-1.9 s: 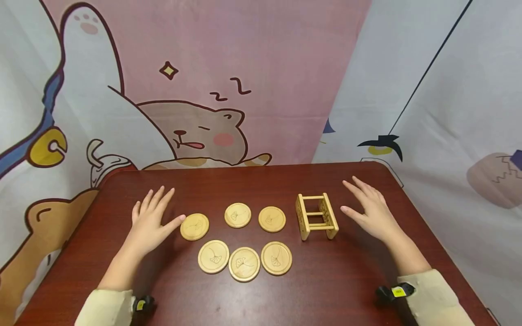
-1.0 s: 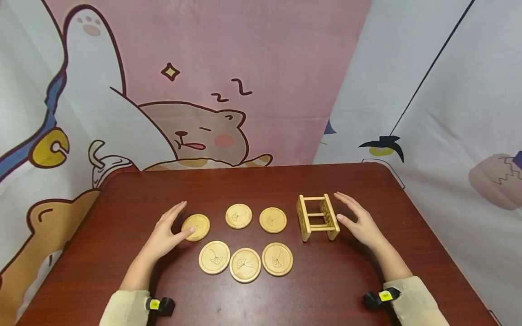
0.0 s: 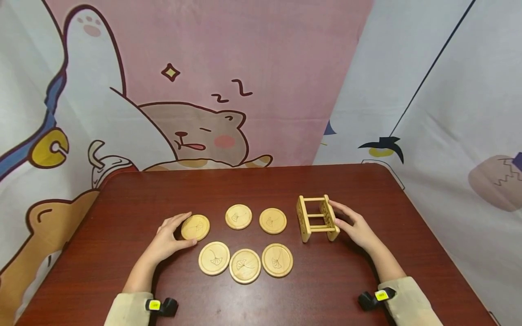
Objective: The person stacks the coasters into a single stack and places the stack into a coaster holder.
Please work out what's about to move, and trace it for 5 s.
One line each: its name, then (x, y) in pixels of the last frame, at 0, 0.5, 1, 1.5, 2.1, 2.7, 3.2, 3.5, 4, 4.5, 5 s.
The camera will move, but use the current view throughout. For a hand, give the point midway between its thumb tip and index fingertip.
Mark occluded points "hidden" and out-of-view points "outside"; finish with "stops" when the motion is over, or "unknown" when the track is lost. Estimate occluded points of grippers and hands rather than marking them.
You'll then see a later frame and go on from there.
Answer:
round wooden coaster: (195, 227) (195, 228) (194, 228) (195, 226) (205, 226) (227, 231) (246, 241) (254, 247) (266, 253) (277, 258) (278, 260)
left hand: (200, 228) (200, 230) (200, 231) (200, 230) (209, 229) (232, 235) (251, 245) (259, 250) (272, 257) (282, 260) (284, 262)

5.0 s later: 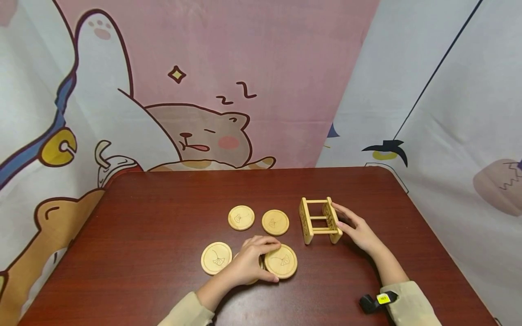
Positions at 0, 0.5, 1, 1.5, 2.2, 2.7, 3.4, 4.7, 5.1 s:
left hand: (286, 263) (286, 264) (285, 264) (271, 257) (240, 254) (226, 257) stops

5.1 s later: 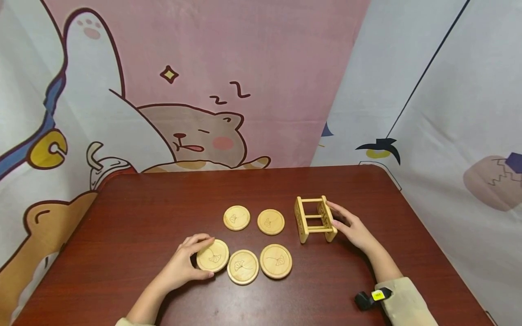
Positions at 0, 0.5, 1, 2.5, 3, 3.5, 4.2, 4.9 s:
round wooden coaster: (212, 255) (226, 256) (240, 254) (274, 257) (278, 261) stops
left hand: (220, 259) (233, 259) (247, 257) (281, 261) (285, 264) (284, 264) (279, 261) (259, 262)

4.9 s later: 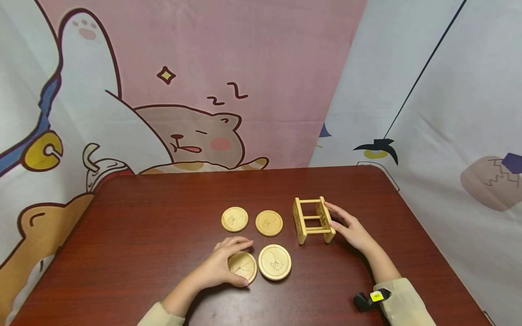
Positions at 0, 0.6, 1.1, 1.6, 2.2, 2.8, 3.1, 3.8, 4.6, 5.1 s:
round wooden coaster: (241, 268) (241, 268) (241, 269) (240, 269) (239, 268) (240, 262) (242, 259) (257, 256) (270, 258) (274, 260)
left hand: (257, 264) (249, 269) (248, 271) (247, 271) (246, 270) (247, 265) (249, 261) (264, 259) (278, 261) (282, 262)

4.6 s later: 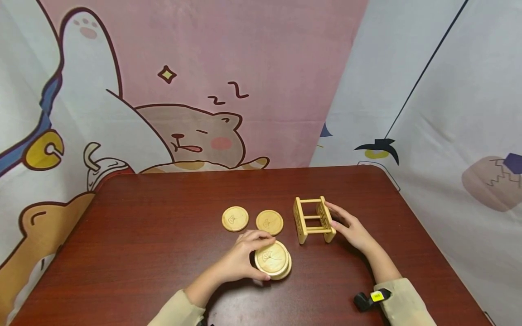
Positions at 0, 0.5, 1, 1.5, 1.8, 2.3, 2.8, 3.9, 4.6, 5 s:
left hand: (278, 260) (282, 262) (282, 263) (282, 263) (279, 258) (265, 240) (253, 227) (243, 219) stops

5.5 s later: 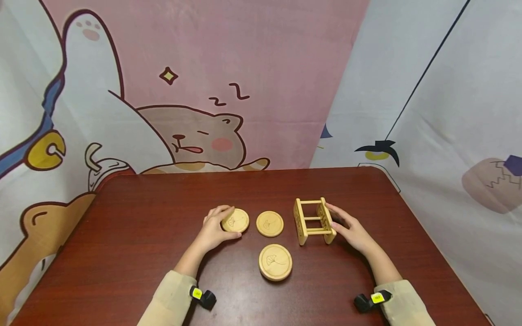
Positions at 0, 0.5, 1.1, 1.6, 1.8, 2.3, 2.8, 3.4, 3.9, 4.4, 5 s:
round wooden coaster: (235, 221) (238, 220) (247, 225) (252, 234) (257, 238) (265, 247) (270, 252) (274, 258) stops
left hand: (243, 221) (246, 221) (255, 226) (260, 236) (264, 240) (273, 250) (278, 255) (282, 261) (283, 263) (284, 263) (278, 249)

